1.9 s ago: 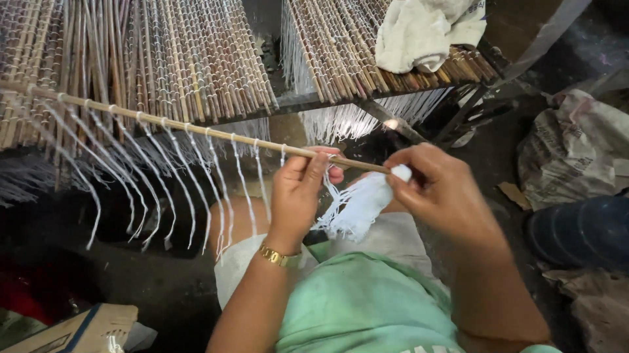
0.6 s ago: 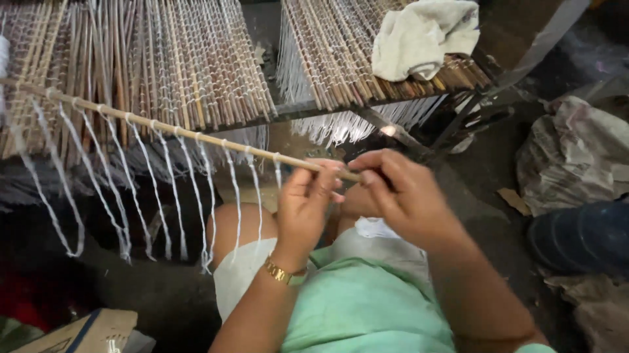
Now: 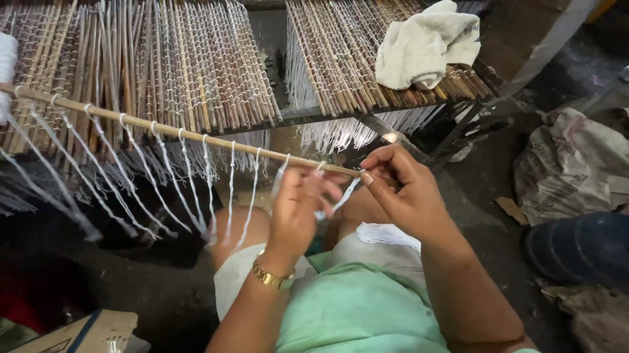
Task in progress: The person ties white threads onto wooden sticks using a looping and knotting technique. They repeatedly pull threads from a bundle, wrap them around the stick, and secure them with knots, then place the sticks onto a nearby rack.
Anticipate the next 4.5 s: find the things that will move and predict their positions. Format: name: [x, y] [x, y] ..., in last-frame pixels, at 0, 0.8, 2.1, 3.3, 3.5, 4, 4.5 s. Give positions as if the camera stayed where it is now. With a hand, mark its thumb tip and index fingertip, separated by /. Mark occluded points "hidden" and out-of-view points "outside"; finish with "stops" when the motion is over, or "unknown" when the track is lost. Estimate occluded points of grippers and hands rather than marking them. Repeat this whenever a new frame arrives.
light wooden stick with tied threads: [177, 132] [184, 121] outside [286, 30] [284, 44] [288, 48] [278, 46]
left hand: [324, 179]/[326, 180] [345, 188]/[350, 186] [321, 207]/[328, 220] [334, 217]/[337, 223] [336, 219]/[339, 224] [336, 219]/[339, 226] [332, 219]/[335, 228]
right hand: [365, 178]/[364, 169] [371, 177]/[369, 172] outside [324, 92]/[318, 84] [311, 103]/[305, 94] [312, 110]/[310, 99] [298, 102]/[298, 100]

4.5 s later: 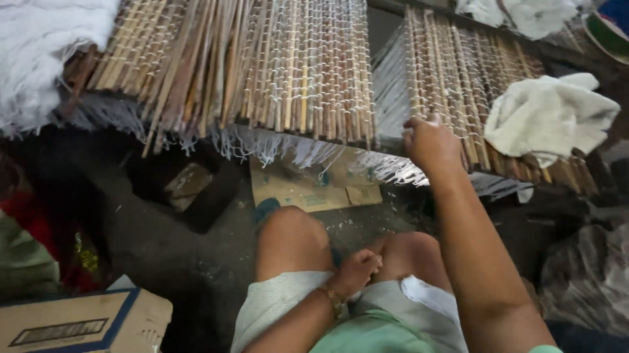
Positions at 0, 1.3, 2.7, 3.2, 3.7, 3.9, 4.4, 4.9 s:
light wooden stick with tied threads: [411, 67] [420, 97] stops
dark brown wooden stick: hidden hidden [594, 328] [599, 328] [597, 325] [594, 329] [499, 302] [392, 215]
bundle of white threads: [429, 296] [429, 296] [448, 311] [449, 310] [450, 309] [461, 311] [465, 294] [460, 309]
left hand: [379, 256]/[379, 266] [370, 254]/[370, 257] [393, 295]/[402, 277] [395, 296]/[403, 275] [396, 296]/[404, 274] [401, 282]/[402, 258] [406, 250]/[405, 242] [439, 248]/[437, 233]
right hand: [405, 132]/[402, 128] [393, 208]/[404, 187] [552, 306]/[530, 314] [554, 307]/[533, 316] [536, 303]/[518, 311] [550, 306]/[529, 309] [513, 296]/[494, 286] [515, 323]/[511, 311]

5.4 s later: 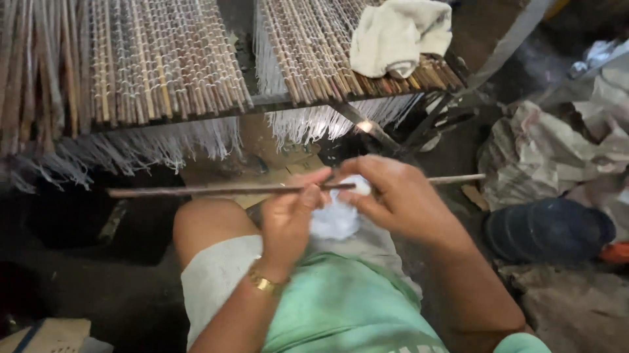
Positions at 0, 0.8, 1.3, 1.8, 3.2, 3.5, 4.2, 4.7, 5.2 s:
dark brown wooden stick: [300, 188] [241, 156] [247, 146] [251, 152] [264, 159] [265, 171] [267, 163] [285, 163] [273, 162]
bundle of white threads: [337, 214] [337, 199] [338, 214] [336, 216] [339, 216] [339, 221] [339, 218] [354, 213] [344, 218]
left hand: [306, 183]/[321, 198] [327, 188]/[324, 181] [280, 173]/[301, 174] [283, 176]/[290, 172] [311, 186]/[319, 184] [335, 202]/[330, 196] [309, 190]/[312, 187] [285, 182]/[286, 179] [277, 172]/[282, 184]
right hand: [344, 194]/[342, 171] [365, 164]/[356, 163] [346, 178]/[353, 175] [346, 178]/[352, 179] [347, 185]/[357, 184] [339, 189]/[352, 187] [346, 185]/[361, 186] [356, 182]/[369, 184] [349, 184]/[363, 186]

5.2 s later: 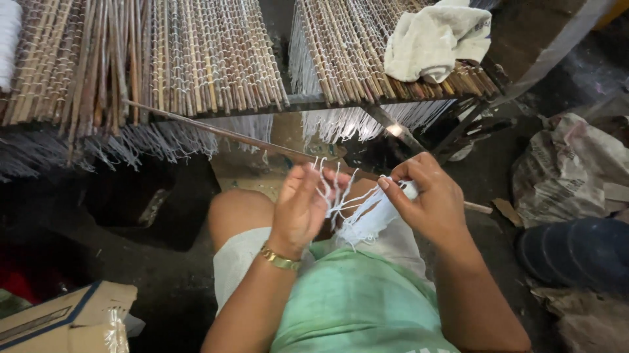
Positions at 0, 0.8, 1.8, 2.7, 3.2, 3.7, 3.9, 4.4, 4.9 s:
dark brown wooden stick: [310, 158] [348, 158] [316, 151] [286, 150] [292, 148] [288, 147] [286, 146] [296, 145] [299, 146]
bundle of white threads: [374, 215] [388, 202] [375, 198] [364, 206] [362, 206] [362, 203] [367, 200] [363, 206] [365, 207]
left hand: [313, 167]/[316, 179] [225, 152]/[229, 142] [363, 178]/[365, 177] [356, 187]/[353, 177] [343, 176]/[349, 176] [356, 182]/[357, 176] [369, 196]/[355, 178] [329, 169]/[328, 171] [314, 168]/[317, 171]
right hand: [381, 182]/[394, 185] [396, 174]/[404, 172] [387, 172]/[390, 165] [372, 165]/[373, 171] [373, 164]/[377, 170] [377, 160]/[373, 170] [380, 158]/[372, 172] [367, 170]/[378, 172] [384, 174]/[387, 176]

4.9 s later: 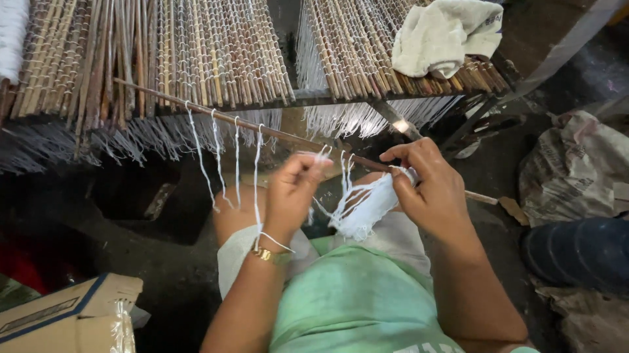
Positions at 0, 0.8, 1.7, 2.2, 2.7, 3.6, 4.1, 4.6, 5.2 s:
dark brown wooden stick: [305, 142] [302, 143] [334, 132] [391, 66] [361, 98] [381, 84] [297, 145] [205, 140] [219, 144]
bundle of white threads: [371, 205] [357, 204] [373, 190] [405, 146] [395, 175] [403, 159] [362, 195] [354, 185] [354, 190]
left hand: [320, 164]/[323, 167] [265, 145]/[281, 157] [267, 156]/[284, 172] [273, 196]/[281, 201] [338, 179]/[326, 153] [326, 197]/[316, 184] [346, 160]/[355, 149] [353, 172]/[355, 162] [351, 182]/[349, 176]
right hand: [391, 171]/[394, 173] [369, 169]/[374, 167] [388, 150]/[396, 145] [422, 87]/[435, 81] [406, 114]/[416, 107] [411, 99]/[427, 96] [372, 172]/[370, 155] [373, 161]/[370, 157] [375, 167]/[382, 153]

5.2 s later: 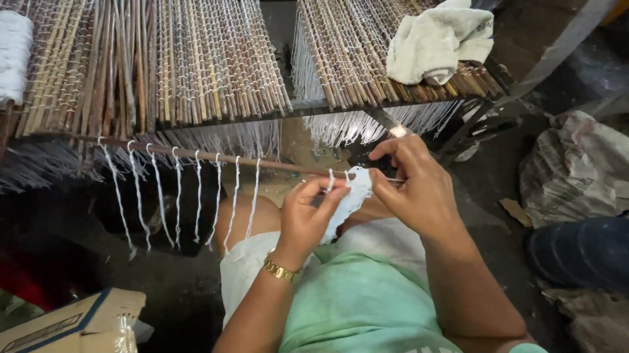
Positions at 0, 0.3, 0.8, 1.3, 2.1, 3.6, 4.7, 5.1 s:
dark brown wooden stick: [216, 157] [210, 150] [210, 129] [206, 125] [219, 139] [273, 81] [240, 120] [189, 108]
bundle of white threads: [350, 198] [359, 208] [356, 206] [357, 207] [369, 209] [385, 190] [360, 195] [348, 190]
left hand: [347, 189]/[345, 184] [354, 195]/[354, 189] [335, 182]/[340, 182] [352, 190]/[346, 180] [288, 166]/[297, 170] [279, 179]/[292, 197] [336, 172]/[344, 166] [313, 158]/[328, 149]
right hand: [370, 174]/[376, 160] [369, 182]/[364, 172] [364, 169]/[369, 171] [369, 165]/[368, 170] [404, 181]/[383, 176] [395, 130]/[406, 125] [362, 160]/[360, 148] [353, 171]/[353, 162]

